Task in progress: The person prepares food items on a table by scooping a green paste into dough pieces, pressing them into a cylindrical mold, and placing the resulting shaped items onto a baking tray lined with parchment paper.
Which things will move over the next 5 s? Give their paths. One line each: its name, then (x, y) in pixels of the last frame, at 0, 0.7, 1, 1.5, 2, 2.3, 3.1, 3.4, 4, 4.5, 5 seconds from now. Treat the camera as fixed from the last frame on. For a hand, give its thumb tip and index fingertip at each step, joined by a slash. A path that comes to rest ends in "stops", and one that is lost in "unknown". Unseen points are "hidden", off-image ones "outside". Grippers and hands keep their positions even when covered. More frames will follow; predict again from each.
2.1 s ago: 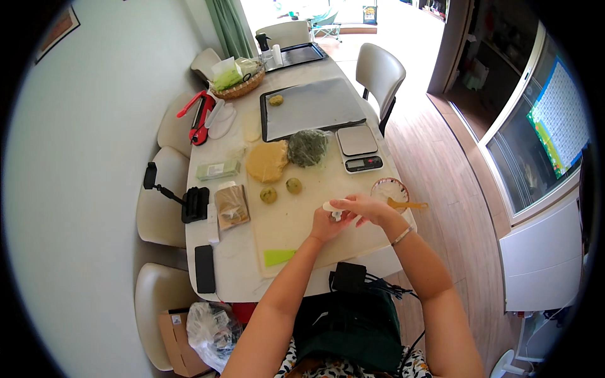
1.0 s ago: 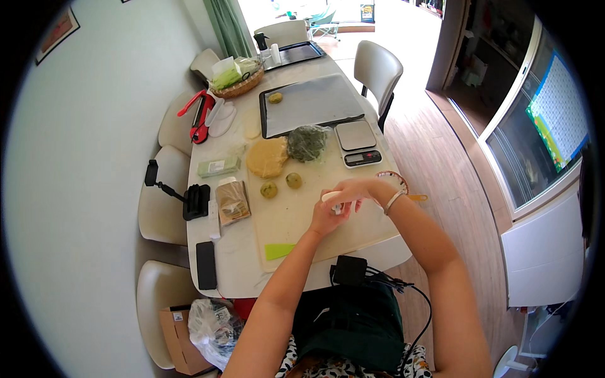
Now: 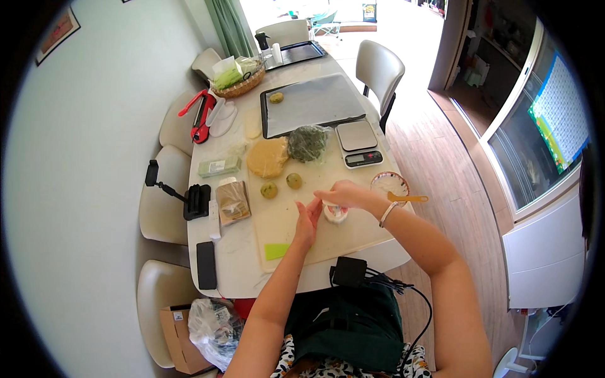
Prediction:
white plunger mooncake mold: (336, 212) (335, 211) (335, 211) (335, 211) (335, 210) (335, 203) (271, 217) (268, 220) (273, 235) stops
right hand: (314, 193)/(336, 210) (316, 190)/(336, 209) (318, 187)/(332, 206) (321, 185)/(332, 205) (321, 184)/(332, 204) (321, 173)/(332, 193) (290, 202)/(300, 196) (303, 249)/(301, 243) (386, 215)/(390, 214) (411, 191)/(407, 192) (409, 223)/(407, 217)

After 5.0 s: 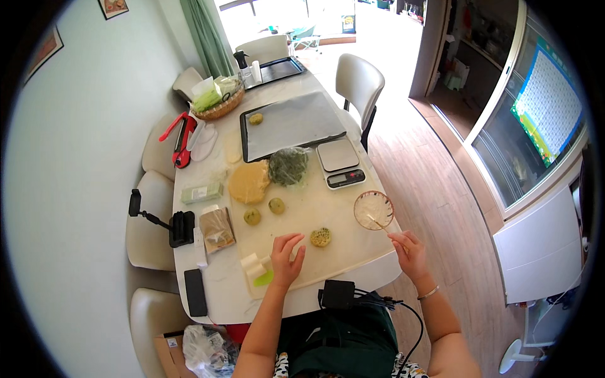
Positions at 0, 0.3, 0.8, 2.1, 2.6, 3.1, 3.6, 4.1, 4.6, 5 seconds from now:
orange-handled pastry brush: (386, 231) (385, 231) (378, 229) (342, 222) (343, 207) (324, 224) (320, 220) (333, 215) (329, 226) (317, 221)
left hand: (302, 247)/(302, 237) (299, 246)/(298, 236) (368, 211)/(357, 189) (282, 224)/(299, 207) (286, 227)/(302, 211) unknown
right hand: (395, 241)/(392, 235) (399, 246)/(396, 240) (384, 249)/(378, 241) (356, 210)/(356, 213) (349, 186)/(351, 191) (328, 204)/(331, 207) (319, 197)/(324, 199) (340, 192)/(341, 196) (330, 206)/(333, 210) (316, 199)/(319, 202)

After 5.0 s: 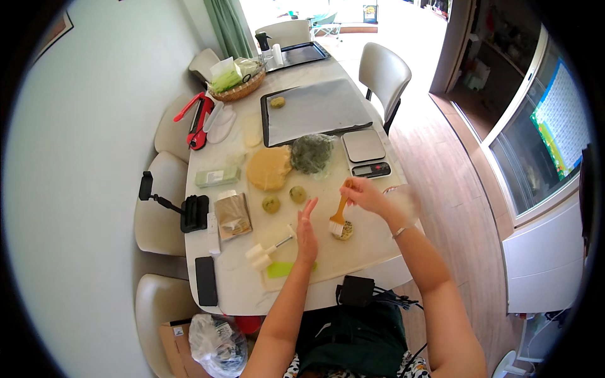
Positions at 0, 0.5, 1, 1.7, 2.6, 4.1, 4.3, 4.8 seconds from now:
orange-handled pastry brush: (339, 213) (356, 198) (361, 202) (360, 207) (371, 221) (409, 217) (381, 246) (392, 240)
right hand: (340, 190)/(342, 193) (361, 174)/(363, 180) (367, 181)/(368, 186) (366, 188)/(367, 190) (380, 212)/(380, 210) (427, 228)/(425, 226) (405, 245)/(403, 243) (387, 256)/(390, 252)

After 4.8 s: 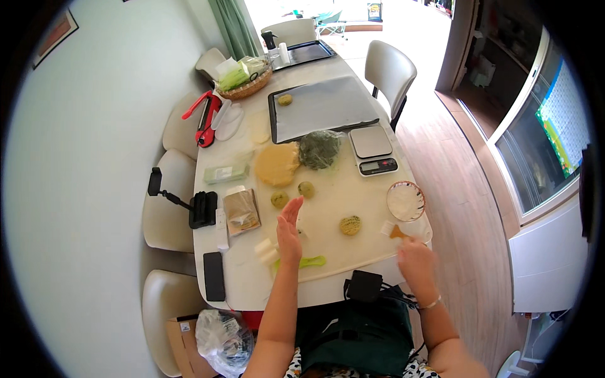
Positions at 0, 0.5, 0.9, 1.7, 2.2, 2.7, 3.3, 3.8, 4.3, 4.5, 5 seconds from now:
patterned yellow-green mooncake: (351, 225) (351, 225) (351, 225) (351, 225) (351, 225) (350, 224) (348, 220) (347, 220) (343, 217) stops
lime green spatula: (305, 262) (305, 263) (338, 247) (373, 246) (370, 242) (367, 240) (363, 235) (366, 236) (365, 233) stops
left hand: (279, 214)/(296, 200) (282, 217)/(302, 204) (290, 212)/(311, 200) (338, 201)/(361, 203) (335, 200)/(360, 202) (327, 197)/(357, 196) (327, 195)/(357, 195) (352, 234)/(338, 195) (350, 233)/(334, 192) (348, 232)/(334, 192) (346, 230)/(334, 192)
right hand: (395, 250)/(397, 247) (313, 264)/(313, 252) (361, 257)/(350, 248) (374, 259)/(378, 250) (372, 257)/(375, 249) (371, 255)/(374, 246) (369, 250)/(372, 241) (369, 248)/(378, 242) (365, 243)/(375, 239) stops

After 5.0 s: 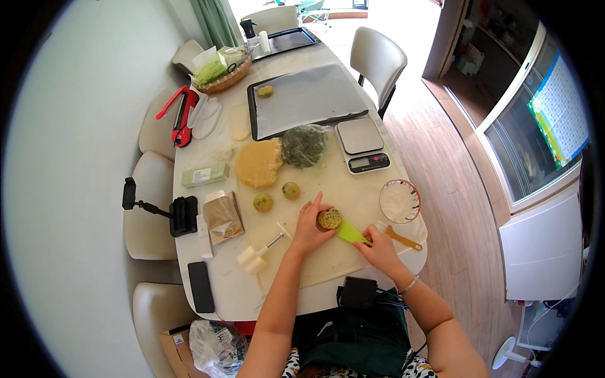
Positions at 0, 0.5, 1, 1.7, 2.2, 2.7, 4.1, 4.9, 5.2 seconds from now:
patterned yellow-green mooncake: (329, 218) (335, 224) (329, 222) (316, 218) (301, 202) (308, 211) (280, 107) stops
lime green spatula: (354, 234) (353, 237) (346, 235) (340, 238) (339, 247) stops
left hand: (335, 231)/(321, 192) (339, 237)/(331, 194) (291, 207)/(327, 198) (287, 207)/(320, 194) (270, 193)/(304, 178) (272, 200)/(309, 183) (244, 104)/(275, 109) (248, 98)/(265, 106) (251, 95)/(265, 106)
right hand: (354, 244)/(365, 237) (352, 243)/(360, 238) (350, 242)/(358, 236) (351, 245)/(359, 237) (347, 254)/(355, 246) (338, 201)/(327, 204) (292, 89)/(283, 102) (282, 94)/(282, 104) (281, 92)/(283, 103)

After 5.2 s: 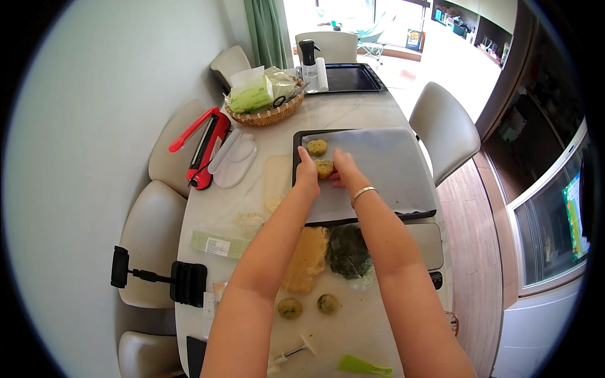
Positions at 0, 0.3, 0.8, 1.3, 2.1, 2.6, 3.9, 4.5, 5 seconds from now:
white plunger mooncake mold: (284, 357) (284, 357) (284, 357) (284, 357) (284, 357) (292, 348) (339, 347) (339, 354) (315, 353)
orange-handled pastry brush: (417, 356) (417, 356) (417, 356) (417, 356) (417, 356) (417, 356) (411, 353) (439, 331) (386, 338)
left hand: (296, 146)/(310, 160) (303, 145)/(311, 163) (307, 145)/(315, 156) (319, 334)/(325, 323) (336, 343)/(337, 333) (286, 348)/(279, 337) (349, 343)/(345, 326) (352, 350)/(342, 329) (331, 347)/(317, 326)
right hand: (333, 149)/(331, 160) (332, 149)/(331, 161) (339, 139)/(337, 156) (377, 353)/(371, 350) (396, 358)/(394, 354) (377, 358)/(382, 353) (420, 356)/(421, 354) (446, 327)/(445, 325) (383, 348)/(388, 343)

